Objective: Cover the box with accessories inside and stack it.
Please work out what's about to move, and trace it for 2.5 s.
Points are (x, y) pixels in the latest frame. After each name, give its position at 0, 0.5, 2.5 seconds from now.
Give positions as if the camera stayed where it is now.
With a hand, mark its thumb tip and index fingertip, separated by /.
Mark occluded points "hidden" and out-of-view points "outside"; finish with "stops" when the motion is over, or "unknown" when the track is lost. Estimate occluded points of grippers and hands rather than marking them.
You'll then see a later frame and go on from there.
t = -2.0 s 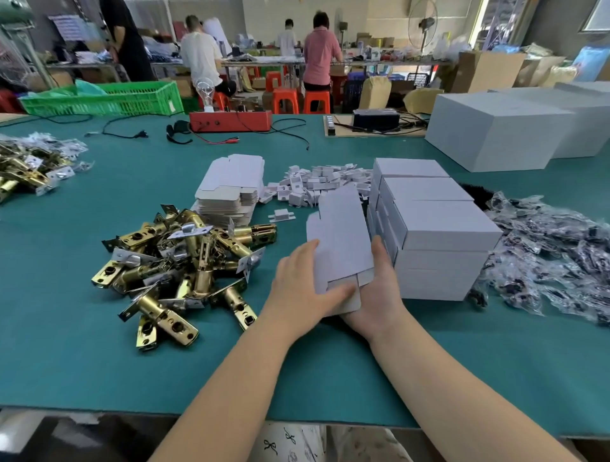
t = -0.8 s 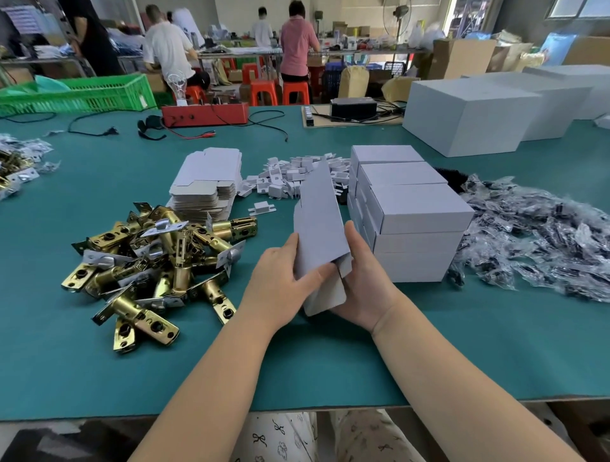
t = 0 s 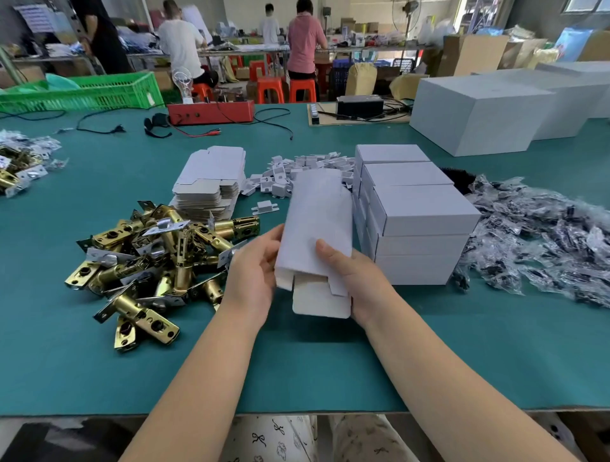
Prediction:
small white cardboard box: (315, 238) (305, 270) (307, 287)
left hand: (286, 241)/(295, 227) (291, 240)/(297, 257) (278, 219)/(286, 209)
right hand: (314, 244)/(308, 245) (328, 238)/(330, 262) (308, 239)/(314, 225)

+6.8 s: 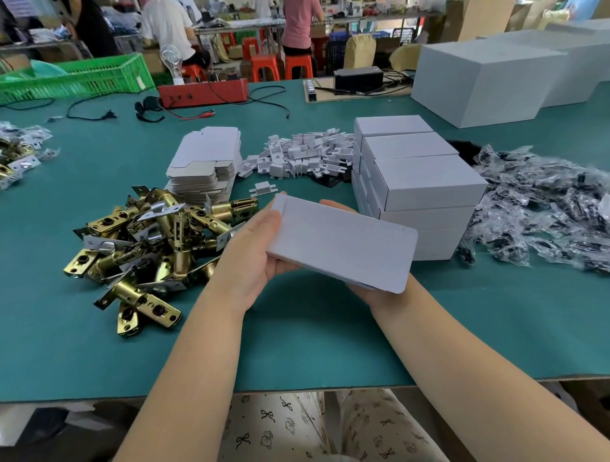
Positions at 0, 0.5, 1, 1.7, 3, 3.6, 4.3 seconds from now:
small white cardboard box: (340, 245) (337, 245) (344, 245) (317, 243) (324, 252) (322, 257) (319, 244)
left hand: (276, 211)/(293, 202) (271, 207)/(287, 197) (288, 223)/(292, 195) (257, 190)/(294, 202) (321, 244)/(309, 197) (311, 225)/(309, 205) (258, 259)/(288, 229)

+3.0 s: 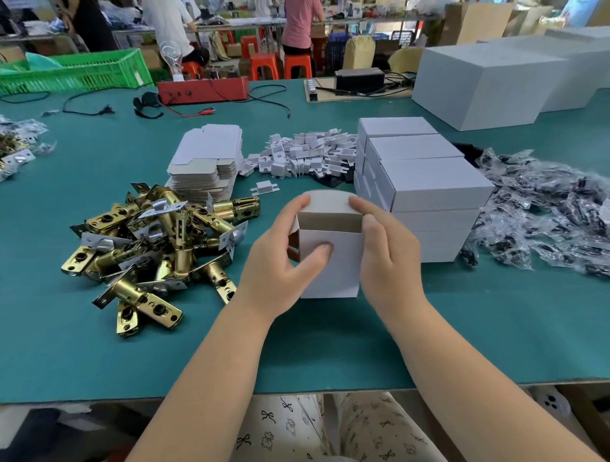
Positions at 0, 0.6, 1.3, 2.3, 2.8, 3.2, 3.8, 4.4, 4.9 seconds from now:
small white cardboard box: (330, 252) (328, 258) (324, 245) (327, 245) (331, 239) (326, 235) stops
brass door latch: (220, 281) (220, 281) hidden (322, 178) hidden hidden hidden hidden hidden
white plastic insert: (265, 188) (265, 188) (265, 188) hidden hidden hidden hidden (306, 139) (302, 195)
left hand: (328, 245)/(316, 197) (318, 225)/(315, 205) (261, 259)/(292, 229) (336, 156)/(317, 155) (326, 203)/(315, 208) (275, 173)/(282, 171) (272, 194)/(270, 189) (297, 135)/(296, 99) (304, 200)/(327, 184)
right hand: (366, 218)/(344, 197) (340, 221)/(342, 206) (334, 224)/(347, 201) (324, 226)/(357, 197) (324, 229)/(352, 203) (325, 228)/(352, 204) (323, 231)/(352, 195) (340, 222)/(349, 190) (340, 221)/(348, 190)

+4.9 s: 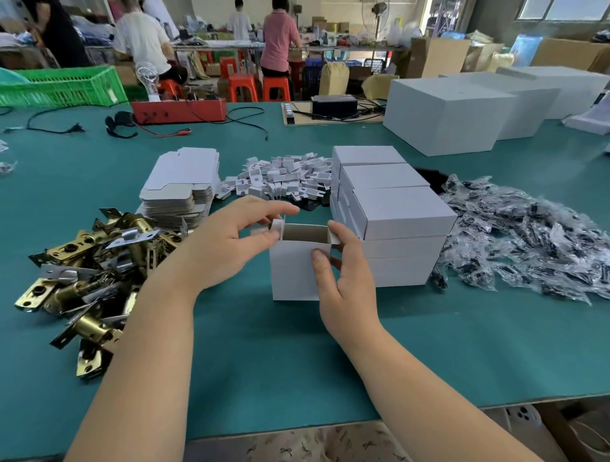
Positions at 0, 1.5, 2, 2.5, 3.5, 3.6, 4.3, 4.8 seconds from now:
small white cardboard box: (299, 263) (310, 253) (311, 255) (310, 257) (308, 262) (307, 262) (308, 261) (316, 251)
left hand: (280, 230)/(302, 215) (288, 222)/(302, 240) (288, 220)/(300, 240) (286, 222)/(296, 241) (290, 221)/(303, 218) (286, 221)/(304, 216) (291, 226)/(303, 216) (352, 254)/(271, 198)

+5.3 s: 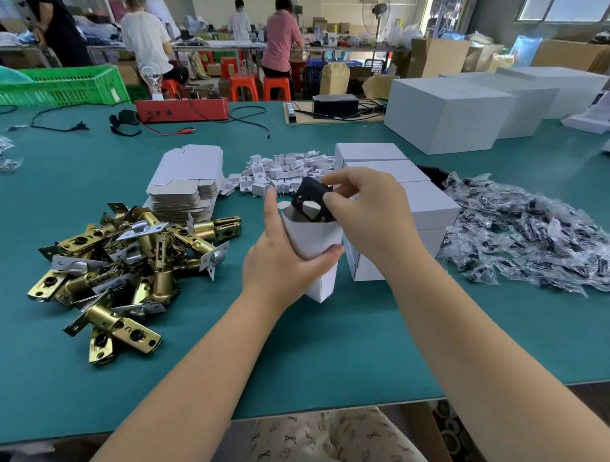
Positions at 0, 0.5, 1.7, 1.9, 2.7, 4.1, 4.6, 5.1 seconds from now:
left hand: (340, 243)/(274, 182) (343, 263)/(302, 187) (340, 255)/(303, 204) (337, 254)/(303, 203) (333, 249)/(293, 198) (331, 255)/(289, 193) (299, 230)/(295, 200) (304, 230)/(297, 219)
right hand: (333, 190)/(316, 178) (339, 189)/(325, 174) (446, 247)/(453, 257) (450, 238)/(448, 240) (502, 218)/(516, 218) (301, 222)/(303, 220) (321, 245)/(350, 205) (319, 223)/(320, 196)

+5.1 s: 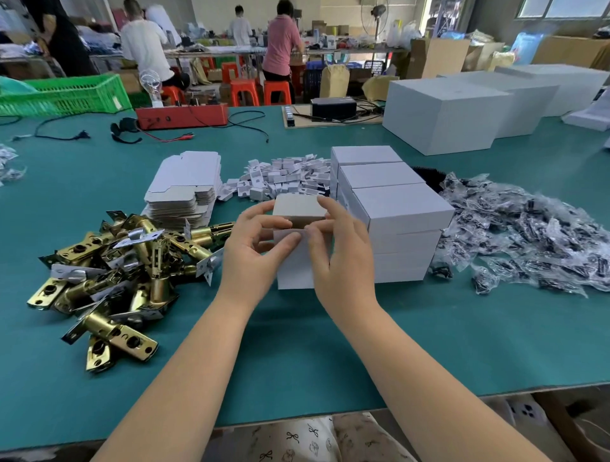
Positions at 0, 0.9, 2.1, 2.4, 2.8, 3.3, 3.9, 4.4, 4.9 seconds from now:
small white cardboard box: (298, 250) (301, 257) (298, 262) (296, 263) (297, 261) (276, 237) (290, 251) (308, 233) (311, 214)
left hand: (298, 235)/(290, 224) (286, 214)/(308, 212) (297, 221)/(305, 213) (304, 241)/(305, 217) (299, 236)/(302, 222) (234, 218)/(240, 214) (297, 255)/(264, 220) (300, 241)/(288, 212) (313, 225)/(292, 202)
right hand: (313, 228)/(313, 201) (325, 198)/(305, 225) (320, 218)/(304, 212) (312, 220)/(302, 215) (311, 234)/(305, 215) (276, 258)/(311, 225) (304, 270)/(320, 234) (285, 279)/(281, 259) (288, 274)/(278, 269)

